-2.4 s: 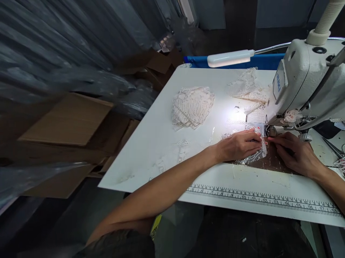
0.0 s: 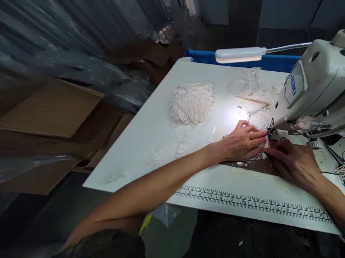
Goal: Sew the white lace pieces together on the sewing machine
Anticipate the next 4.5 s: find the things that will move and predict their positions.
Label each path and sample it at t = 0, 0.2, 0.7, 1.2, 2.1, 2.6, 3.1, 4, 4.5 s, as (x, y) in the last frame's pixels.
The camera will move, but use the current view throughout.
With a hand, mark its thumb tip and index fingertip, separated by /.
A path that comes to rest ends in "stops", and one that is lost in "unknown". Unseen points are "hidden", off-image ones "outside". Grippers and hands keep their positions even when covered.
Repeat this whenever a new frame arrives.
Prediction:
white lace piece: (254, 143) (254, 142) (255, 139) (255, 132) (259, 132) (260, 132) (258, 130) (257, 124) (257, 123)
blue thread snips: hidden hidden hidden hidden hidden hidden hidden (315, 129) (316, 179)
left hand: (262, 147)/(265, 143) (263, 147)/(265, 143) (264, 146)/(264, 143) (265, 142)/(265, 136) (268, 146)/(268, 145) (269, 140)/(265, 143) (261, 149)/(261, 152) (270, 142)/(270, 127) (268, 141)/(271, 122)
right hand: (275, 155)/(264, 150) (275, 155)/(264, 150) (275, 155)/(265, 149) (275, 153)/(266, 143) (288, 147)/(280, 148) (289, 147)/(278, 144) (321, 135)/(310, 131) (317, 132)/(309, 131) (324, 179)/(313, 172)

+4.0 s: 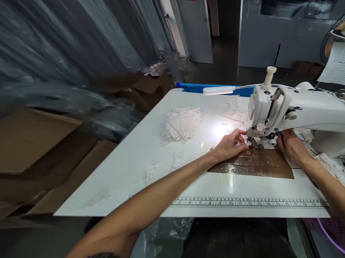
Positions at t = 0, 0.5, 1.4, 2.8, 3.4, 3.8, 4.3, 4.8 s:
white lace piece: (236, 135) (237, 135) (235, 135) (240, 145) (241, 149) stops
blue thread snips: (278, 134) (278, 167) hidden hidden (280, 141) stops
left hand: (248, 148)/(246, 136) (246, 147)/(247, 133) (243, 145)/(244, 132) (239, 145)/(236, 145) (245, 145)/(237, 148) (244, 142)/(243, 144) (244, 147)/(246, 150) (245, 144)/(244, 146)
right hand: (279, 136)/(276, 137) (280, 164)/(279, 164) (247, 144)/(253, 147) (269, 142)/(271, 143) (255, 151)/(251, 145) (251, 154)/(250, 151) (255, 146)/(254, 147) (258, 147)/(257, 147)

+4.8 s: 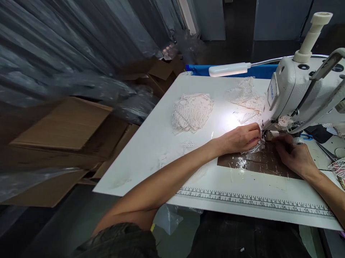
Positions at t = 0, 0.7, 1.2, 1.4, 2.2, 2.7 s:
white lace piece: (253, 142) (252, 137) (254, 135) (254, 135) (253, 134) (252, 131)
left hand: (260, 138)/(259, 140) (259, 144)/(258, 144) (258, 145)/(258, 145) (258, 145)/(259, 145) (258, 146)/(256, 147) (257, 147)/(256, 145)
right hand: (276, 142)/(274, 142) (271, 151)/(262, 143) (276, 146)/(267, 142) (274, 147)/(264, 143) (271, 152)/(261, 147) (270, 153)/(261, 145)

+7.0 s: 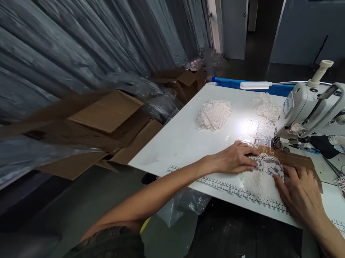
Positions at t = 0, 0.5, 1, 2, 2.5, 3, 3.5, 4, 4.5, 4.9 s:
white lace piece: (264, 176) (285, 164) (274, 157) (255, 149) (261, 147) (259, 149) stops
left hand: (253, 169)/(257, 166) (270, 156)/(274, 157) (262, 137)/(260, 141) (269, 136)/(271, 132) (261, 155)/(257, 158) (267, 160)/(264, 161) (268, 164)/(263, 164) (266, 162)/(261, 163) (265, 163)/(265, 164) (268, 164)/(263, 162)
right hand: (279, 171)/(284, 165) (290, 146)/(294, 147) unknown

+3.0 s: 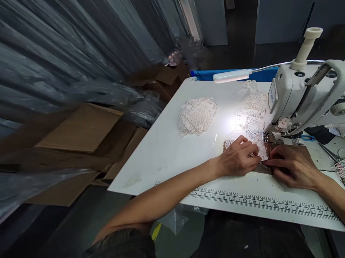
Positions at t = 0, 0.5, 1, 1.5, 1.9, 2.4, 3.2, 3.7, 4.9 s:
left hand: (260, 160)/(257, 160) (262, 165)/(257, 164) (259, 162)/(254, 162) (258, 163)/(259, 163) (261, 165)/(256, 163) (260, 159)/(264, 148) (259, 160)/(257, 160) (260, 160)/(259, 160) (258, 162)/(257, 162)
right hand: (275, 165)/(263, 165) (275, 156)/(263, 150) (278, 152)/(266, 145) (272, 152)/(266, 144) (278, 158)/(265, 155) (275, 158)/(263, 154) (275, 166)/(262, 166) (275, 166)/(261, 166) (277, 159)/(263, 156)

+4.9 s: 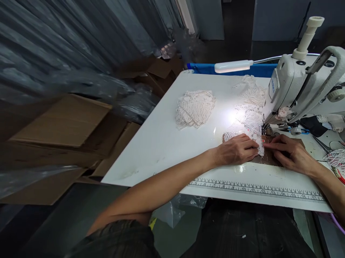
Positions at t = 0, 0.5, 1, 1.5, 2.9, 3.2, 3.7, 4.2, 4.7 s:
left hand: (257, 152)/(255, 153) (257, 148)/(257, 138) (256, 145)/(256, 137) (258, 152)/(259, 140) (257, 140)/(260, 136) stops
right hand: (275, 149)/(261, 147) (271, 153)/(259, 152) (271, 152)/(259, 151) (270, 152)/(259, 150) (271, 148)/(260, 145) (272, 145)/(263, 140) (271, 148)/(259, 145) (270, 152)/(258, 149) (272, 147)/(257, 141)

